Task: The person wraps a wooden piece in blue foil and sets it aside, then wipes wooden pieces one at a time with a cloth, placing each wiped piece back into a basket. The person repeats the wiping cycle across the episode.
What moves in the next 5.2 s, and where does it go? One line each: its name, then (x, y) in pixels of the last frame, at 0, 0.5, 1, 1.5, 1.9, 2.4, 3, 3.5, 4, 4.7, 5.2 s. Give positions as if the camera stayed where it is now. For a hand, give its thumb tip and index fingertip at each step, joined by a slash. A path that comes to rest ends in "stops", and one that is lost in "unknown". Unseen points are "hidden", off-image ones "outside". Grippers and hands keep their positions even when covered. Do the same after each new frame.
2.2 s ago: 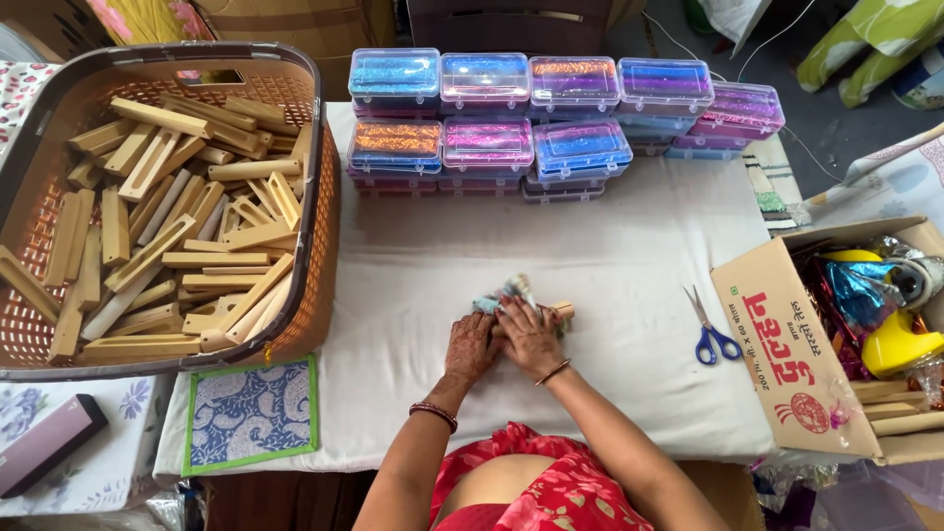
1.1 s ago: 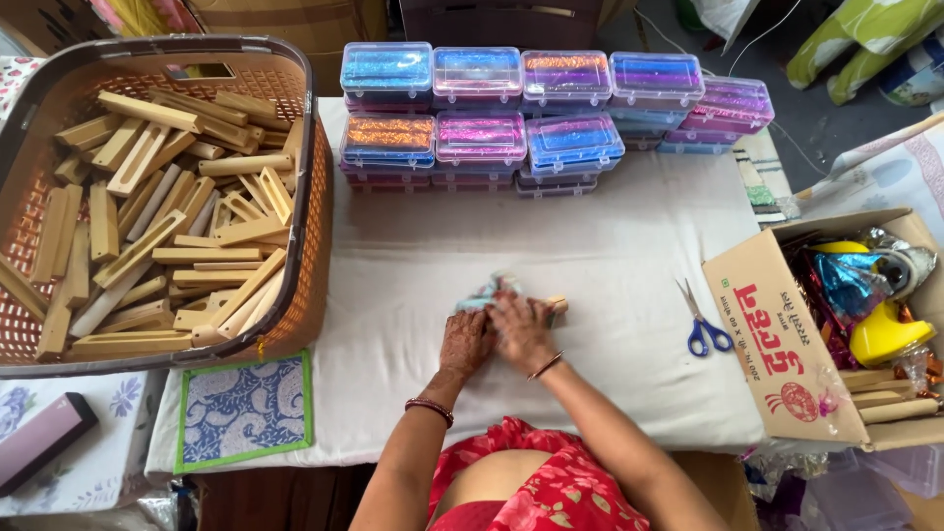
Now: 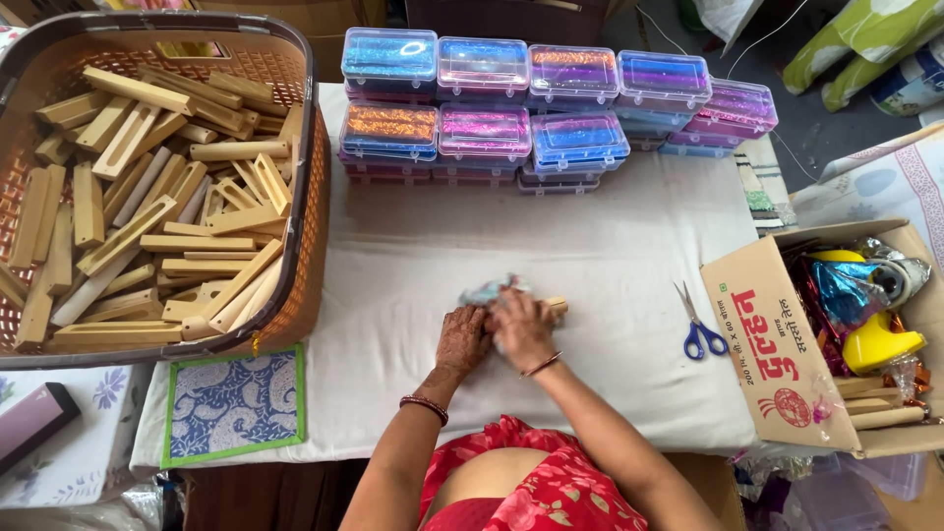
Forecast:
light blue floral cloth: (497, 294) (525, 292) (554, 295) (552, 293) (512, 304) (512, 300) (535, 305) (530, 289) (528, 291) (554, 295) (556, 289)
right hand: (501, 308)/(503, 299) (528, 306)/(527, 290) (553, 287)/(557, 284) (543, 301)/(551, 290) (513, 317)/(519, 308) (517, 327)/(512, 298) (539, 325)/(538, 308) (517, 318)/(521, 285) (525, 315)/(523, 288) (549, 304)/(548, 293) (543, 306)/(551, 284)

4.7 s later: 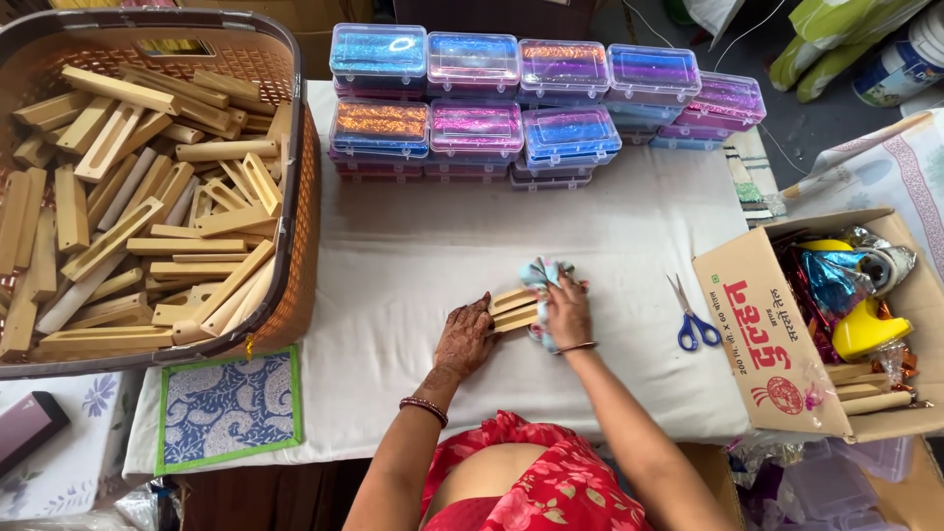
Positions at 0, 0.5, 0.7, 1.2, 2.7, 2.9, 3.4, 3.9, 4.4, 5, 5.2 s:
light blue floral cloth: (549, 289) (550, 283) (516, 296) (515, 295) (504, 283) (546, 274) (553, 289) (539, 270) (506, 325) (496, 345) (537, 322)
slotted wooden piece: (516, 298) (515, 298) (523, 296) (514, 303) (514, 277) (518, 321) (514, 315) (470, 294) (452, 295) stops
slotted wooden piece: (521, 317) (519, 317) (525, 314) (518, 318) (527, 307) (527, 307) (519, 302) (512, 298) (494, 285) (464, 297) (483, 314)
left hand: (499, 337)/(490, 321) (497, 337)/(488, 323) (495, 336)/(488, 318) (494, 337)/(489, 315) (487, 297)/(513, 297) (517, 303)/(527, 318) (513, 304)/(522, 319) (471, 312)/(449, 292) (484, 285)/(503, 276) (457, 279)/(467, 276) (471, 297)/(477, 284)
right hand: (543, 298)/(542, 287) (538, 301)/(545, 278) (504, 315)/(510, 289) (513, 314)/(522, 288) (515, 316)/(511, 305) (534, 295)/(537, 283) (517, 301)/(523, 285) (524, 304)/(523, 279) (503, 330)/(500, 312) (489, 334)/(483, 312) (513, 317)/(513, 299)

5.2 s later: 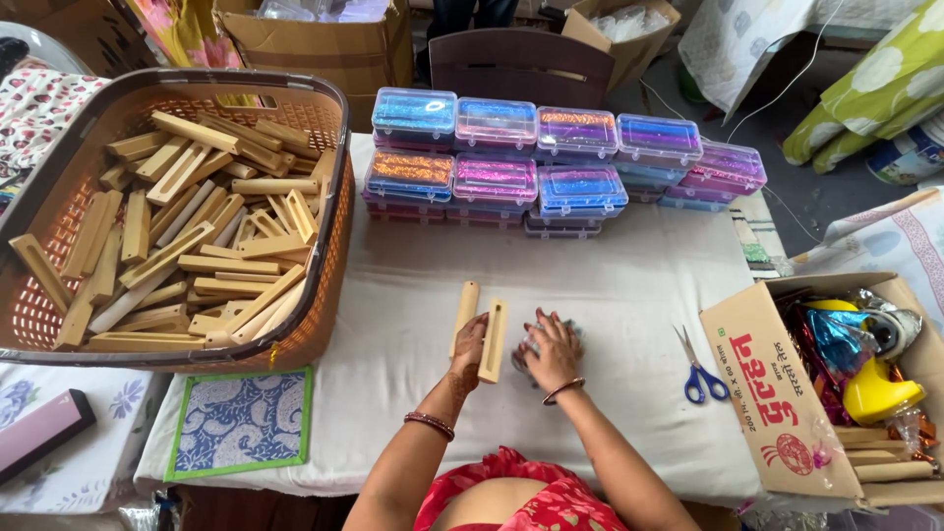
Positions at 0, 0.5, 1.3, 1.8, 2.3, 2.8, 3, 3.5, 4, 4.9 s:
light blue floral cloth: (543, 348) (546, 346) (546, 346) (547, 332) (588, 324) (503, 315) (535, 313) (476, 335) (490, 320) (541, 326)
slotted wooden piece: (466, 313) (473, 321) (502, 332) (471, 314) (477, 314) (499, 319) (504, 324) stops
slotted wooden piece: (493, 341) (547, 333) (507, 330) (477, 312) (479, 308) (500, 325) (506, 333) stops
left hand: (482, 324)/(489, 313) (476, 338)/(468, 311) (505, 328)/(499, 292) (462, 312)/(456, 296) (467, 319)/(452, 307) (488, 339)/(484, 329) (488, 341)/(485, 325) (484, 356)/(481, 332) stops
right hand: (521, 344)/(521, 327) (531, 342)/(543, 324) (506, 353)/(510, 315) (519, 366)/(524, 339) (570, 330)/(586, 313) (495, 345)/(488, 318) (533, 325)/(526, 300) (484, 340)/(480, 322) (496, 326)/(493, 316) (539, 324)/(537, 307)

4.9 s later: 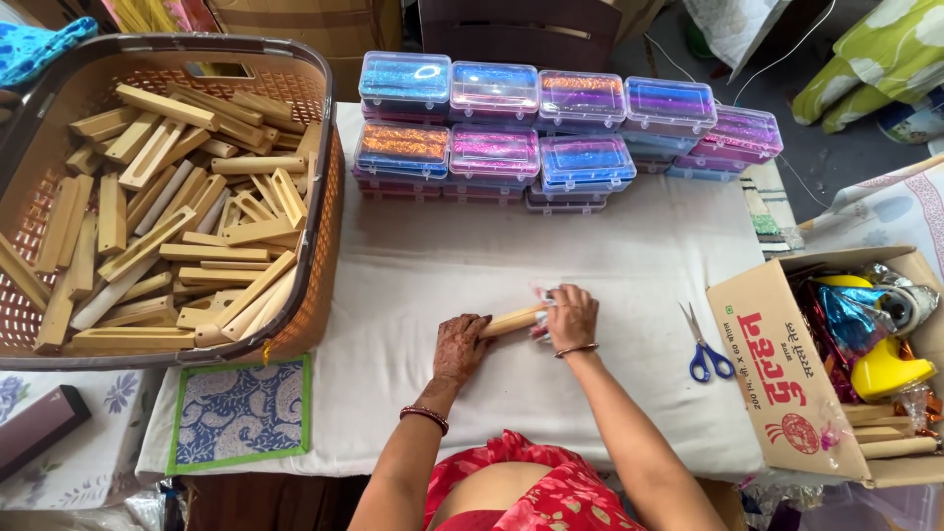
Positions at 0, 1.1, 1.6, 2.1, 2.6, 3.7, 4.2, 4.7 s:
light blue floral cloth: (547, 310) (522, 302) (538, 299) (540, 300) (549, 298) (538, 306) (547, 307) (549, 306)
right hand: (545, 309)/(542, 291) (524, 311)/(516, 297) (536, 309)/(530, 295) (540, 310)/(531, 294) (544, 314)/(537, 291) (533, 319)/(525, 298) (547, 317)/(537, 299) (549, 317)/(537, 297)

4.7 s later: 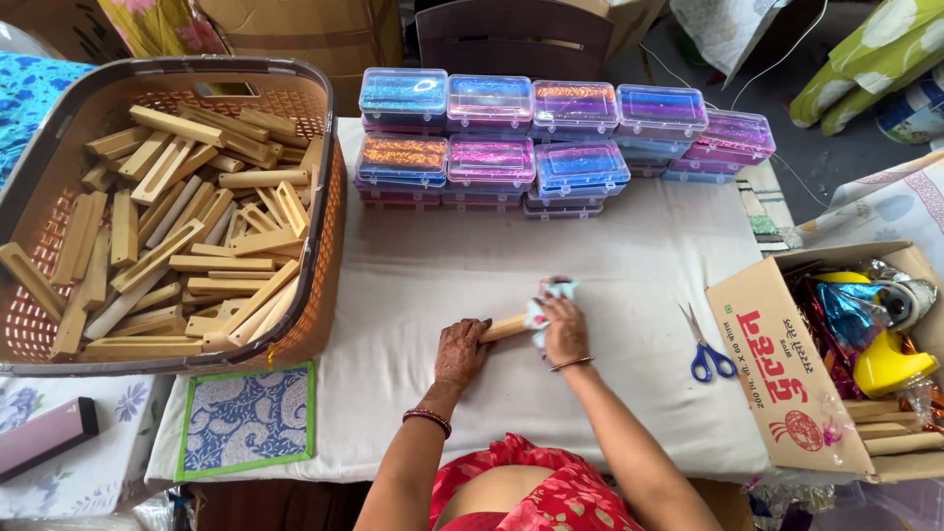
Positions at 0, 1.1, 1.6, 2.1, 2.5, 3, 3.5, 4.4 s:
light blue floral cloth: (549, 308) (552, 307) (552, 289) (554, 288) (519, 316) (511, 323) (520, 332) (548, 307)
slotted wooden piece: (509, 326) (527, 324) (533, 304) (532, 309) (528, 305) (524, 307) (525, 317) (532, 321)
slotted wooden piece: (510, 332) (528, 330) (535, 308) (535, 313) (532, 309) (528, 311) (530, 321) (535, 325)
left hand: (490, 342)/(488, 321) (517, 343)/(516, 315) (512, 313)/(520, 306) (511, 314)/(525, 307) (509, 310)/(525, 304) (504, 311)/(524, 311) (516, 322)/(524, 323) (510, 308)/(532, 328)
right hand: (549, 319)/(537, 300) (550, 330)/(550, 302) (521, 315)/(545, 274) (520, 319)/(527, 285) (504, 337)/(508, 314) (510, 340)/(503, 323) (529, 331)/(521, 308) (534, 310)/(535, 288)

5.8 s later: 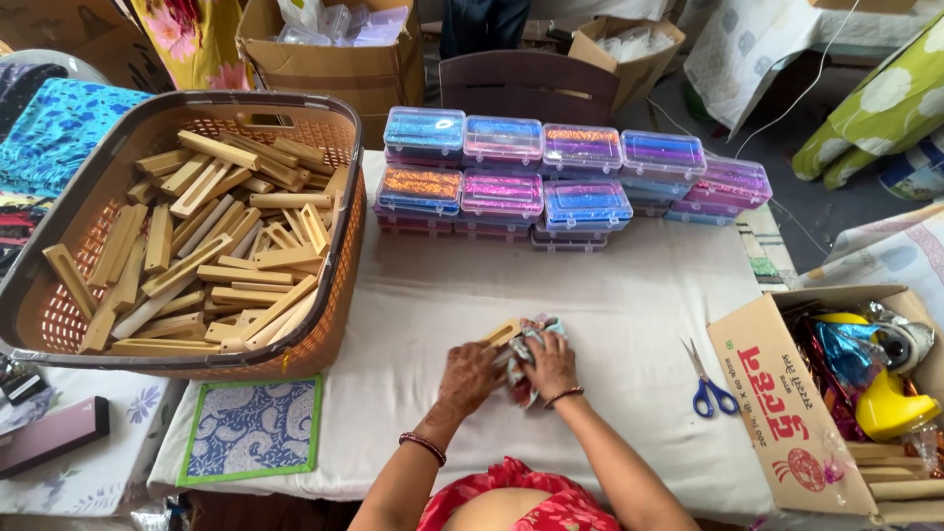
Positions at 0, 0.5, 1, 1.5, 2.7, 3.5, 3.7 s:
light blue floral cloth: (531, 354) (540, 321) (563, 312) (542, 318) (553, 329) (516, 387) (514, 386)
slotted wooden piece: (490, 342) (490, 342) (490, 342) (490, 339) (515, 316) (493, 329) (485, 325)
slotted wooden piece: (506, 358) (522, 349) (532, 354) (514, 374) hidden (512, 327) (494, 326)
left hand: (500, 370)/(493, 345) (515, 346)/(523, 352) (523, 355)/(531, 355) (483, 346)/(486, 327) (512, 324)/(513, 309) (499, 342)/(489, 323) (477, 327)/(482, 314)
right hand: (522, 363)/(524, 334) (532, 343)/(532, 317) (545, 317)/(557, 297) (535, 349)/(526, 324) (556, 330)/(547, 314) (509, 345)/(512, 335) (500, 356)/(507, 330)

